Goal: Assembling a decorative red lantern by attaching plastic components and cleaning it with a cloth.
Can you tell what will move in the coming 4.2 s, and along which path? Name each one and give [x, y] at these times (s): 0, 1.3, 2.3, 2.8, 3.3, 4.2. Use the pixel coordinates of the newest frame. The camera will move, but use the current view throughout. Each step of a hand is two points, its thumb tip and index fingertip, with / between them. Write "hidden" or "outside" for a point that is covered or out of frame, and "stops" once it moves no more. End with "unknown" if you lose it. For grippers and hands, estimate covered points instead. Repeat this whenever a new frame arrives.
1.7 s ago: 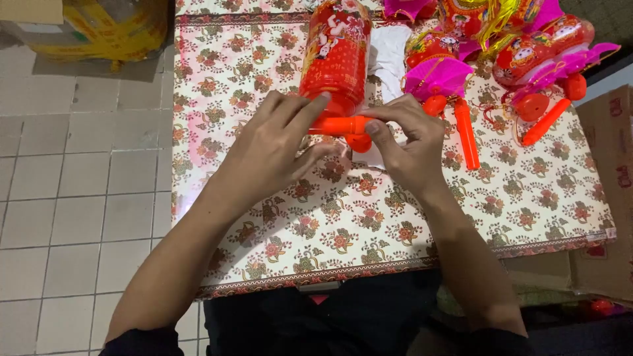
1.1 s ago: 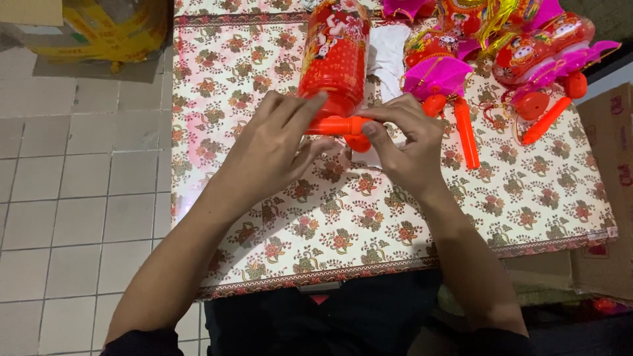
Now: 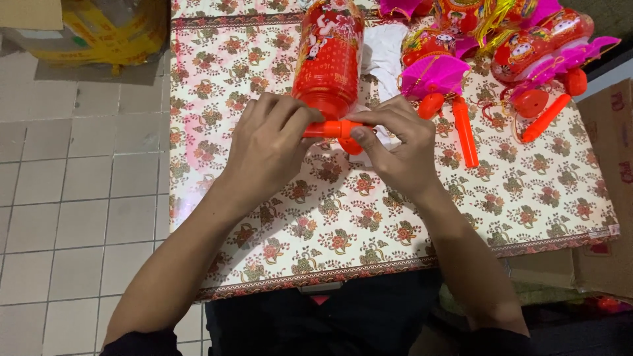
red cylindrical lantern: [329, 57] [345, 54] [385, 84] [376, 105] stops
orange plastic handle tube: [315, 130] [306, 118] [269, 107] [279, 109] [289, 113] [289, 110]
orange tapered handle cap: [353, 130] [338, 115] [247, 52] [284, 50] [296, 54] [299, 52]
round orange plastic disc: [351, 143] [370, 117] [373, 14] [327, 5] [336, 5] [335, 6]
left hand: [319, 134]/[319, 120] [308, 125]/[295, 110] [263, 111]/[271, 50] [270, 96]/[301, 96] [283, 114]/[304, 75] [288, 100]/[311, 87]
right hand: [351, 125]/[349, 118] [402, 99]/[385, 76] [368, 137]/[443, 49] [410, 137]/[401, 66] [405, 123]/[393, 61] [407, 124]/[398, 62]

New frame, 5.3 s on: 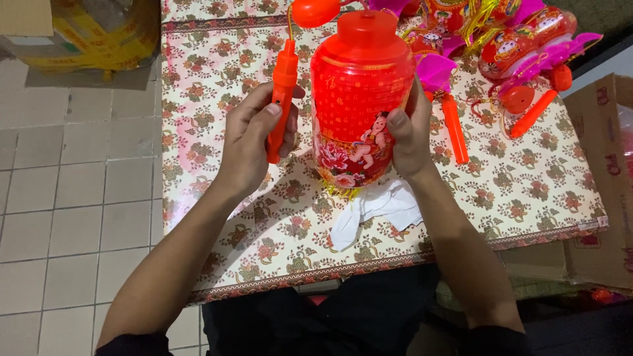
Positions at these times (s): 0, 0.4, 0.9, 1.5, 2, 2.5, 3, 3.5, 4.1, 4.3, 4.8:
red cylindrical lantern: [362, 104] [361, 104] [351, 93] [360, 104] [367, 118] [374, 134] [374, 134] [374, 134] [374, 134] [366, 139] [394, 117]
orange plastic handle tube: [280, 111] [274, 114] [262, 84] [261, 104] [292, 127] [300, 137] [298, 140] [300, 145] [291, 133] [272, 105] [278, 110]
orange tapered handle cap: [289, 55] [279, 61] [272, 48] [300, 91] [331, 129] [337, 136] [335, 139] [341, 143] [336, 129] [314, 93] [317, 110]
round orange plastic disc: [315, 11] [310, 13] [302, 10] [300, 65] [304, 99] [312, 114] [312, 114] [312, 114] [314, 112] [305, 111] [335, 86]
left hand: [276, 111]/[300, 92] [274, 98]/[299, 96] [267, 96]/[267, 62] [279, 111]/[272, 91] [310, 128]/[310, 117] [317, 129]/[317, 124] [320, 145]/[313, 126] [323, 169]/[301, 121] [306, 131]/[299, 117] [282, 108]/[270, 88] [279, 112]/[283, 101]
right hand: [391, 113]/[376, 62] [391, 113]/[374, 63] [352, 133]/[386, 53] [338, 148]/[337, 78] [330, 150]/[338, 101] [324, 147]/[334, 124] [329, 143]/[334, 123] [335, 157]/[343, 133] [337, 152]/[343, 108] [328, 169]/[348, 83] [356, 131]/[368, 85]

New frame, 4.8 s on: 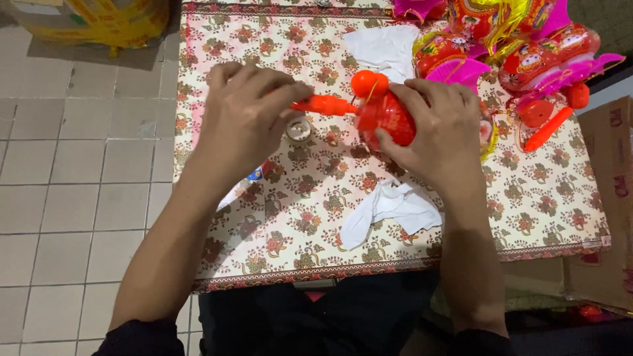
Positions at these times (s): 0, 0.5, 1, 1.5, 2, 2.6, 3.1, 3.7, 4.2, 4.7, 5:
red cylindrical lantern: [420, 121] [435, 139] [435, 139] [435, 139] [435, 139] [422, 132] [398, 103] [404, 102] [408, 95] [407, 99] [401, 115]
orange plastic handle tube: [305, 103] [318, 125] [325, 127] [325, 126] [330, 124] [311, 97] [303, 100] [306, 103] [302, 101] [289, 93] [303, 115]
orange tapered handle cap: [344, 107] [359, 130] [367, 130] [370, 131] [374, 130] [335, 64] [325, 40] [328, 41] [334, 77] [324, 94] [340, 110]
round orange plastic disc: [369, 84] [376, 99] [376, 99] [376, 99] [376, 99] [372, 38] hidden hidden [359, 22] [322, 69] [323, 95]
left hand: [305, 105]/[312, 94] [330, 132]/[333, 117] [330, 127]/[331, 118] [331, 126]/[341, 122] [334, 124]/[342, 120] [318, 107]/[321, 77] [303, 88]/[317, 63] [306, 90]/[324, 69] [309, 105]/[323, 87] [295, 98]/[308, 82] [312, 128]/[313, 106]
right hand: [379, 131]/[396, 85] [349, 142]/[359, 114] [360, 144]/[366, 116] [364, 144]/[369, 117] [372, 146]/[370, 114] [406, 125]/[439, 73] [453, 97]/[443, 53] [467, 90]/[447, 58] [456, 97]/[460, 48] [366, 124]/[406, 66] [349, 140]/[379, 78]

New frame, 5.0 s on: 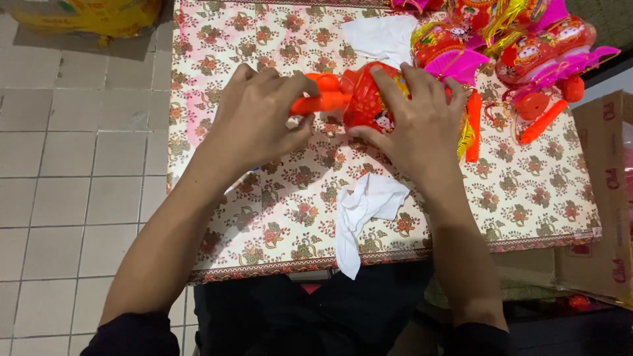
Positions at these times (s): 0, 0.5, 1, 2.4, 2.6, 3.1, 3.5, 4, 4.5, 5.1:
red cylindrical lantern: [401, 104] [408, 119] stops
orange plastic handle tube: [302, 105] [316, 123] [312, 125] [318, 122] stops
orange tapered handle cap: [338, 100] [353, 124] [354, 126] [359, 125] stops
round orange plastic disc: [322, 83] [341, 106] stops
left hand: [310, 118]/[311, 96] [329, 133]/[332, 123] [326, 130]/[330, 119] [320, 128]/[319, 111] [321, 128]/[317, 111] [328, 152]/[320, 106] [321, 130]/[316, 116] [321, 127]/[317, 109] [321, 127]/[305, 109] [330, 133]/[316, 107]
right hand: [347, 131]/[378, 68] [334, 139]/[346, 109] [341, 137]/[353, 113] [342, 142]/[356, 111] [343, 138]/[358, 110] [346, 140]/[361, 113] [356, 135]/[367, 108] [350, 135]/[366, 107] [346, 143]/[362, 113] [348, 140]/[365, 112]

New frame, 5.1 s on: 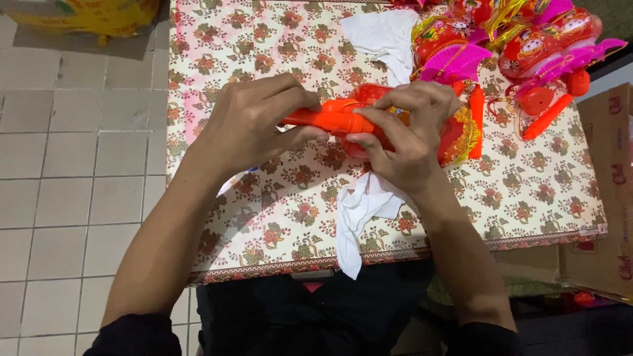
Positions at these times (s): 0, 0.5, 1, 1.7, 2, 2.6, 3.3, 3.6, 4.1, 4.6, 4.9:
left hand: [328, 131]/[314, 106] [327, 133]/[312, 106] [327, 165]/[319, 102] [325, 130]/[307, 113] [326, 130]/[312, 111] [328, 140]/[319, 100] [314, 129]/[317, 110] [319, 130]/[315, 114] [321, 131]/[321, 102] [323, 142]/[311, 112] [324, 136]/[314, 111]

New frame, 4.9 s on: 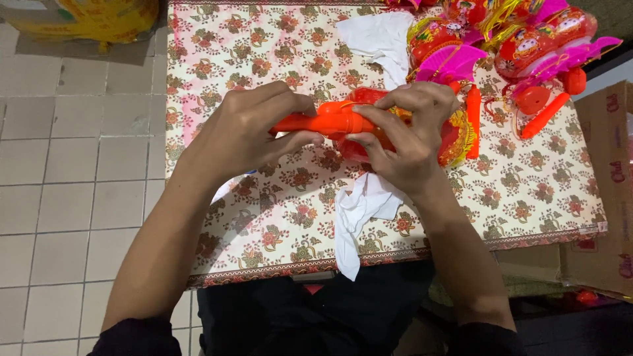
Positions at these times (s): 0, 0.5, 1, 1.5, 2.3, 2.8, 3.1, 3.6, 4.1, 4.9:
red cylindrical lantern: [405, 128] [405, 128] [405, 128] [405, 128] [408, 119] [403, 108] stops
orange plastic handle tube: [313, 123] [315, 120] [313, 123] [326, 122] [327, 121] [327, 132] [307, 103] [276, 79] [288, 108] [278, 69]
orange tapered handle cap: [363, 123] [365, 122] [364, 123] [372, 125] [332, 76] stops
blue and white battery: hidden hidden hidden [355, 124] [330, 103] [358, 137] [413, 113] [291, 125] [290, 125] hidden
left hand: [320, 138]/[310, 114] [317, 134]/[311, 110] [316, 133]/[309, 113] [314, 126]/[315, 115] [325, 128]/[341, 108] [333, 144]/[352, 127] [304, 110]/[324, 93] [274, 93]/[283, 60] [265, 113]/[297, 93] [290, 137]/[306, 119]
right hand: [347, 135]/[361, 105] [349, 134]/[363, 104] [346, 133]/[361, 105] [352, 134]/[367, 105] [360, 117]/[363, 96] [351, 147]/[355, 127] [444, 115]/[442, 102] [302, 142]/[292, 137] [291, 140]/[273, 118] [319, 133]/[311, 119]

